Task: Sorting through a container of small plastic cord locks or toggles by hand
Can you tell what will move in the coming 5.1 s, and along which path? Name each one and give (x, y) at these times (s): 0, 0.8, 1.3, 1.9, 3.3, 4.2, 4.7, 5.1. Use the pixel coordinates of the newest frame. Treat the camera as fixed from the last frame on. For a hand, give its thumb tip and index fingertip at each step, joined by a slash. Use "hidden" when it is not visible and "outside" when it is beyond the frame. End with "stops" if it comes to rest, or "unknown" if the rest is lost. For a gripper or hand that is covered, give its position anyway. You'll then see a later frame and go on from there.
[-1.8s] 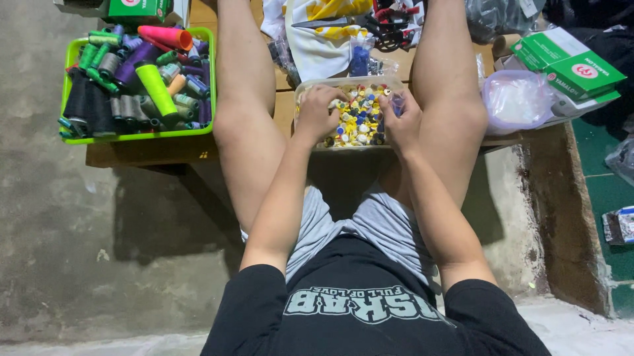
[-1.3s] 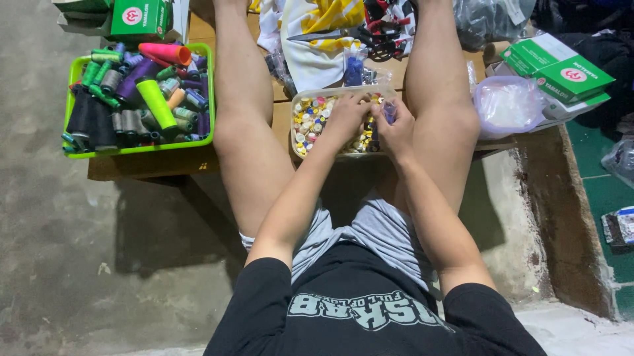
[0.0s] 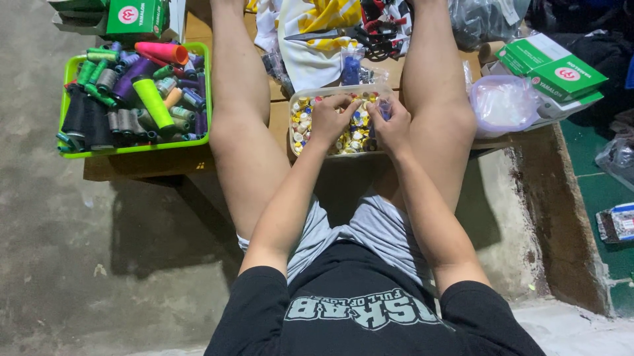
small clear bag of blue pieces: (384, 109) (380, 110) (381, 111) (369, 117) (380, 110) stops
left hand: (361, 103)/(358, 104) (348, 94)/(348, 89) (360, 118)/(357, 115) (366, 106)/(367, 101) (359, 118)/(359, 111) (364, 128)/(361, 115) (351, 146)/(330, 119) (359, 139)/(361, 115)
right hand: (369, 103)/(375, 110) (361, 107)/(373, 104) (363, 107)/(375, 106) (359, 120)/(368, 112) (367, 103)/(372, 107) (370, 99)/(375, 102) (368, 101)/(372, 107) (366, 103)/(373, 105)

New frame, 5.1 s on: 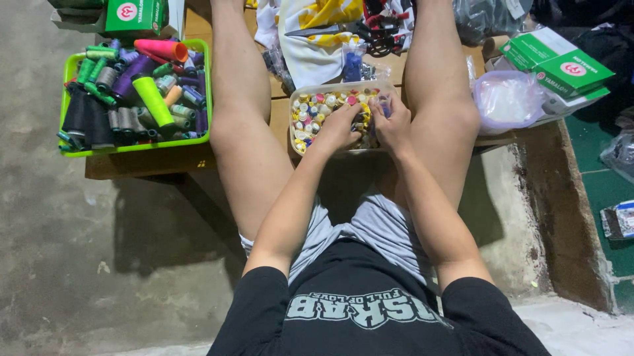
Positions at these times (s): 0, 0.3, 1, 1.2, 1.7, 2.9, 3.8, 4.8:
small clear bag of blue pieces: (385, 106) (385, 106) (383, 106) (382, 105) (384, 106) (375, 110) (367, 117) (374, 111)
left hand: (360, 135)/(362, 111) (345, 119)/(352, 106) (332, 139)/(319, 118) (346, 144)/(341, 118) (336, 115)/(349, 100) (349, 104)/(348, 103) (364, 110)/(367, 108) (347, 109)/(349, 108)
right hand: (367, 98)/(374, 101) (370, 98)/(375, 101) (365, 101)/(372, 103) (366, 101)/(374, 105) (371, 100)/(376, 101) (357, 110)/(368, 105) (359, 121)/(362, 112) (355, 108)/(367, 109)

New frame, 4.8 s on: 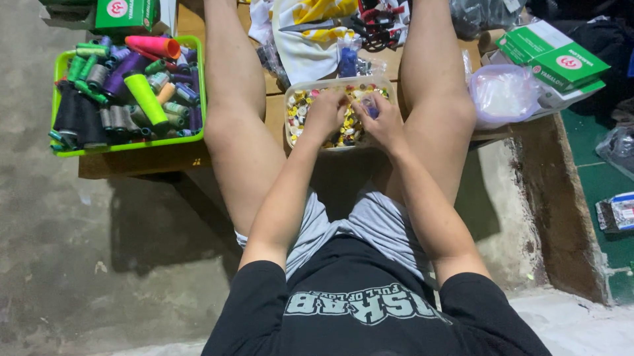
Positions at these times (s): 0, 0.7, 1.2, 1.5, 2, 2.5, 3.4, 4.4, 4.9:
small clear bag of blue pieces: (371, 108) (373, 106) (373, 106) (373, 106) (366, 107) (366, 110) (386, 102) stops
left hand: (344, 106)/(346, 104) (335, 103)/(346, 92) (342, 107)/(343, 104) (343, 111)/(338, 109) (346, 89)/(347, 85) (359, 104)/(365, 99) (345, 116)/(350, 108) (326, 117)/(333, 103) (311, 100)/(315, 91)
right hand: (351, 105)/(363, 105) (353, 103)/(363, 105) (351, 103)/(363, 104) (354, 102)/(366, 103) (351, 104)/(362, 102) (357, 110)/(360, 101) (372, 91)/(377, 97) (369, 92)/(374, 99) (367, 93)/(372, 100)

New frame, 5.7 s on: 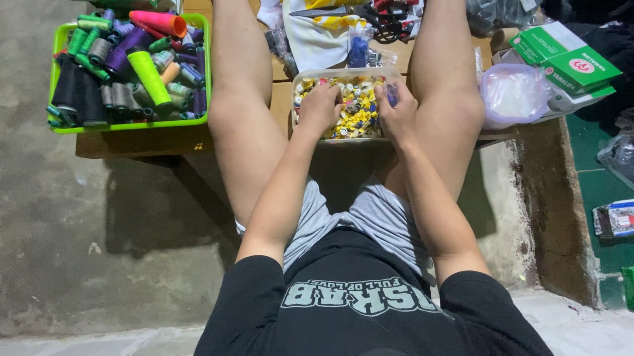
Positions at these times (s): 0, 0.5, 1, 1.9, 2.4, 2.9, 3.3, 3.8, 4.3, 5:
small clear bag of blue pieces: (391, 95) (384, 97) (369, 106) (403, 100) (403, 98) (404, 98) (404, 97) (401, 96) (383, 100) (358, 105)
left hand: (342, 108)/(338, 103) (334, 85)/(338, 78) (360, 93)/(357, 75) (382, 110)/(385, 100) (372, 131)/(380, 112) (337, 110)/(344, 97) (332, 97)/(344, 86) (304, 92)/(312, 86) (325, 101)/(324, 98) (340, 93)/(337, 87)
right hand: (377, 86)/(381, 94) (370, 92)/(376, 95) (353, 111)/(363, 101) (398, 82)/(392, 92) (398, 81)/(391, 95) (396, 81)/(389, 94) (394, 82)/(388, 94) (392, 84)/(389, 96) (366, 92)/(372, 99) (341, 105)/(349, 102)

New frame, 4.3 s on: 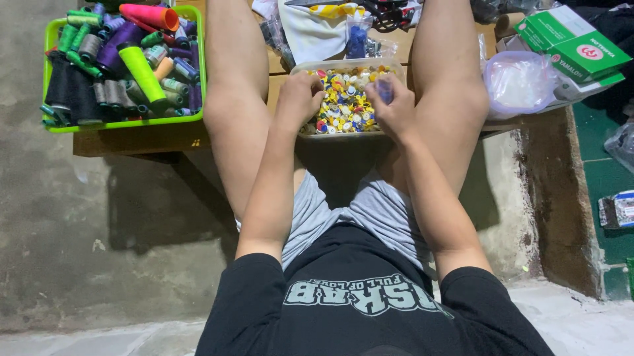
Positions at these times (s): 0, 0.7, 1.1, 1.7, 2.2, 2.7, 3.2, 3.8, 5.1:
small clear bag of blue pieces: (383, 91) (358, 97) (358, 104) (345, 90) (342, 101) (345, 102) (350, 103) (350, 103) (366, 94)
left hand: (324, 93)/(323, 90) (338, 85)/(336, 79) (342, 83)/(340, 77) (335, 78)/(332, 72) (340, 88)/(341, 81) (343, 92)/(342, 92) (353, 96)/(347, 95) (350, 94)/(345, 96) (325, 95)/(325, 91)
right hand: (366, 83)/(372, 91) (340, 98)/(348, 94) (342, 103)/(351, 103) (333, 96)/(343, 93) (334, 105)/(335, 91) (334, 104)/(337, 101) (336, 100)/(336, 97) (339, 101)/(339, 97) (352, 94)/(361, 91)

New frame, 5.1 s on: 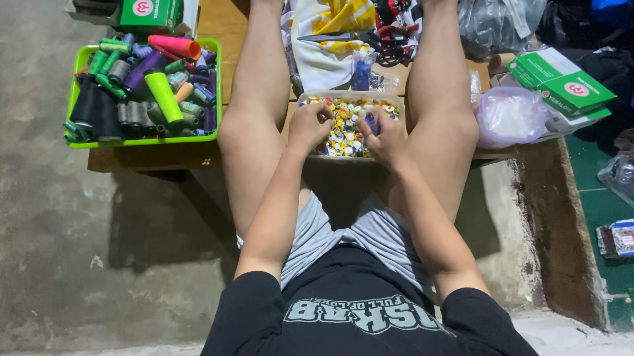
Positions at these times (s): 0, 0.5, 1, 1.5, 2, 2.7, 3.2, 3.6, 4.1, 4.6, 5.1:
small clear bag of blue pieces: (371, 122) (357, 126) (357, 131) (360, 132) (362, 132) (364, 130) (385, 117) stops
left hand: (333, 122)/(333, 118) (349, 118)/(348, 110) (356, 126)/(349, 122) (359, 127)/(362, 119) (358, 124)/(358, 119) (366, 135)/(363, 127) (323, 115)/(331, 105) (320, 119)/(331, 113) (335, 121)/(334, 118) (334, 122)/(334, 120) (336, 107)/(334, 104)
right hand: (358, 121)/(367, 119) (349, 131)/(355, 123) (352, 138)/(356, 127) (352, 138)/(359, 130) (351, 134)/(361, 130) (352, 137)/(359, 129) (370, 111)/(377, 118) (370, 107)/(376, 116) (370, 111)/(375, 116) stops

